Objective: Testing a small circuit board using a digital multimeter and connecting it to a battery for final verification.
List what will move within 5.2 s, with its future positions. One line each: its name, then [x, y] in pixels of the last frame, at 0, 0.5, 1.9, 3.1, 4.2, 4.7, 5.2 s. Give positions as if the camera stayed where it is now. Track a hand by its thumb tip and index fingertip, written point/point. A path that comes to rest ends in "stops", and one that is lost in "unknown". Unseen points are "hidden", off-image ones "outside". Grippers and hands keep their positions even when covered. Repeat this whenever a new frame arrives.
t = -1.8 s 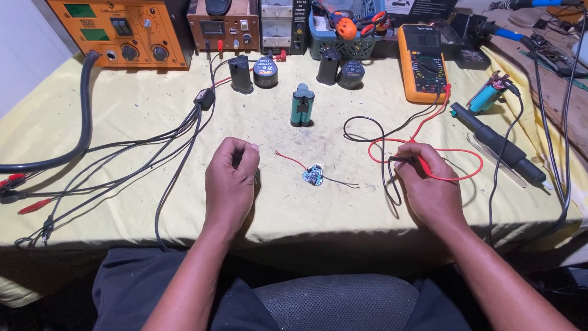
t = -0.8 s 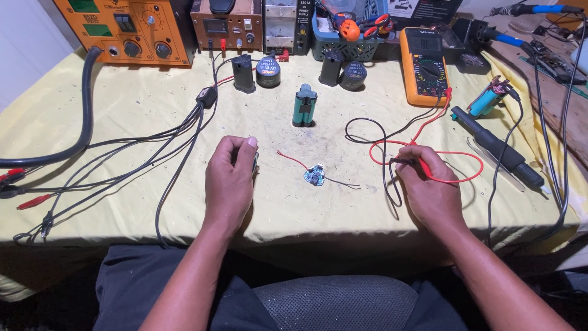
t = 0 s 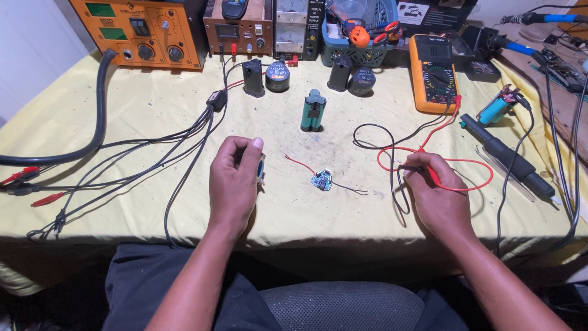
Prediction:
blue solder wire spool: [261, 169] [262, 171] [254, 155] [253, 164] stops
small circuit board with red and black wires: [322, 180] [322, 180] [322, 180] [327, 180] [309, 167] [312, 162] [311, 161]
left hand: [258, 141]/[262, 152] [261, 145]/[263, 155] [268, 150]/[257, 134] [333, 187]/[329, 166] [299, 152]/[310, 157] [302, 157]/[309, 150] [308, 168]/[311, 157]

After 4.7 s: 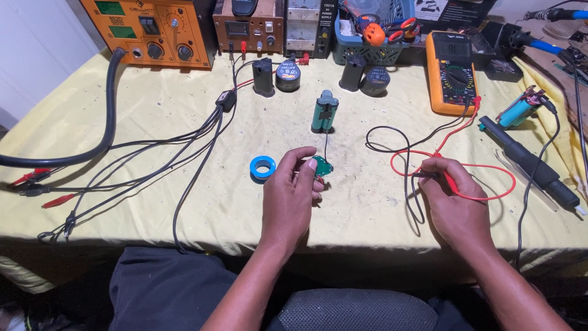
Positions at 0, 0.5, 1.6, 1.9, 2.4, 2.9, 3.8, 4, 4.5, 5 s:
small circuit board with red and black wires: [322, 166] [321, 165] [315, 166] [312, 168] [313, 168] [309, 166] [309, 163] stops
left hand: [312, 161]/[319, 153] [318, 172]/[321, 161] [319, 171]/[318, 157] [319, 174]/[315, 156] [319, 171]/[318, 156] [316, 170]/[313, 153] [315, 165]/[314, 154] stops

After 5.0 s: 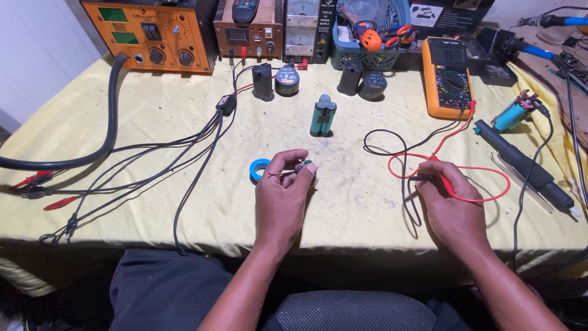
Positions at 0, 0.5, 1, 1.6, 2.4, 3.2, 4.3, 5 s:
left hand: [312, 165]/[311, 155] [308, 166]/[313, 149] [313, 166]/[318, 156] [315, 166]/[315, 151] [297, 163]/[298, 152] [298, 162]/[298, 151] [304, 164]/[302, 161] [306, 164]/[305, 156]

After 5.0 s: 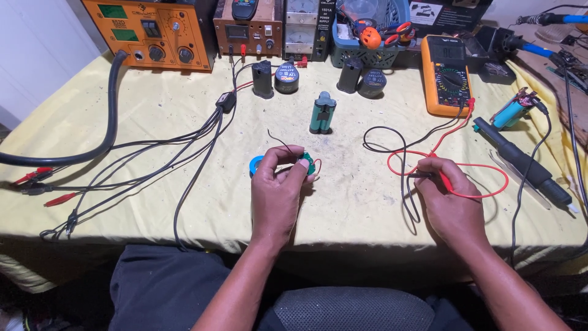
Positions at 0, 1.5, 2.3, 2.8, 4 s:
small circuit board with red and black wires: [308, 165] [322, 178] stops
left hand: [304, 161]/[303, 153] [320, 184]/[330, 173] [320, 182]/[324, 165] [318, 182]/[330, 168] [329, 179]/[332, 166]

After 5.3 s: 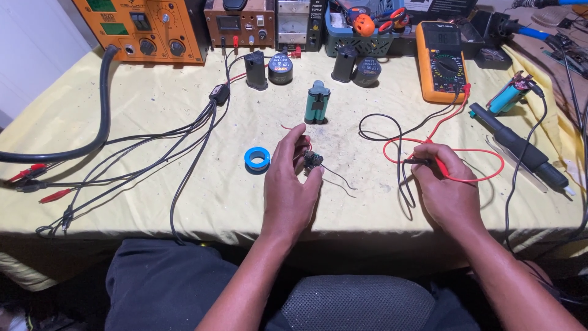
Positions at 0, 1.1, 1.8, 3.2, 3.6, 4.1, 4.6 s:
red multimeter probe: [442, 167] [441, 167] [441, 167] [441, 166] [441, 166] [446, 164] [429, 140]
black multimeter probe: [419, 161] [419, 162] [419, 161] [419, 159] [419, 160] [436, 141] [412, 150]
left hand: [316, 168]/[306, 127] [319, 171]/[323, 150] [314, 169]/[320, 153] [313, 172]/[320, 154] [312, 172]/[316, 149] [311, 165]/[312, 144] [343, 162]/[345, 132]
right hand: [417, 165]/[414, 155] [418, 167]/[415, 150] [417, 168]/[415, 150] [417, 164]/[414, 149] [418, 166]/[414, 150] [425, 150]/[421, 146] [397, 140]/[397, 117]

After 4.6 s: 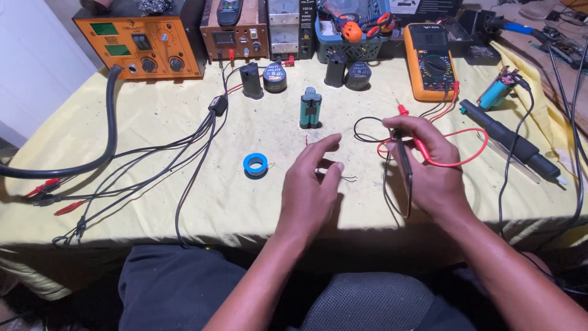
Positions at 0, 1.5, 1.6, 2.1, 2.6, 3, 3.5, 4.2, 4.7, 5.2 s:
red multimeter probe: [416, 140] [352, 105] [350, 104] [345, 108] [347, 111] stops
black multimeter probe: [401, 150] [284, 107] [284, 108] [283, 106] [283, 106] [284, 106] [282, 106] stops
left hand: [336, 164]/[337, 135] [297, 95]/[298, 83] stops
right hand: [386, 141]/[385, 118] [334, 102]/[332, 85] [333, 101]/[331, 85] [327, 103]/[326, 87] [327, 100]/[325, 87] [327, 100]/[323, 88] [330, 96]/[323, 87] [336, 93]/[331, 86] [333, 96]/[329, 89] [332, 96]/[328, 88]

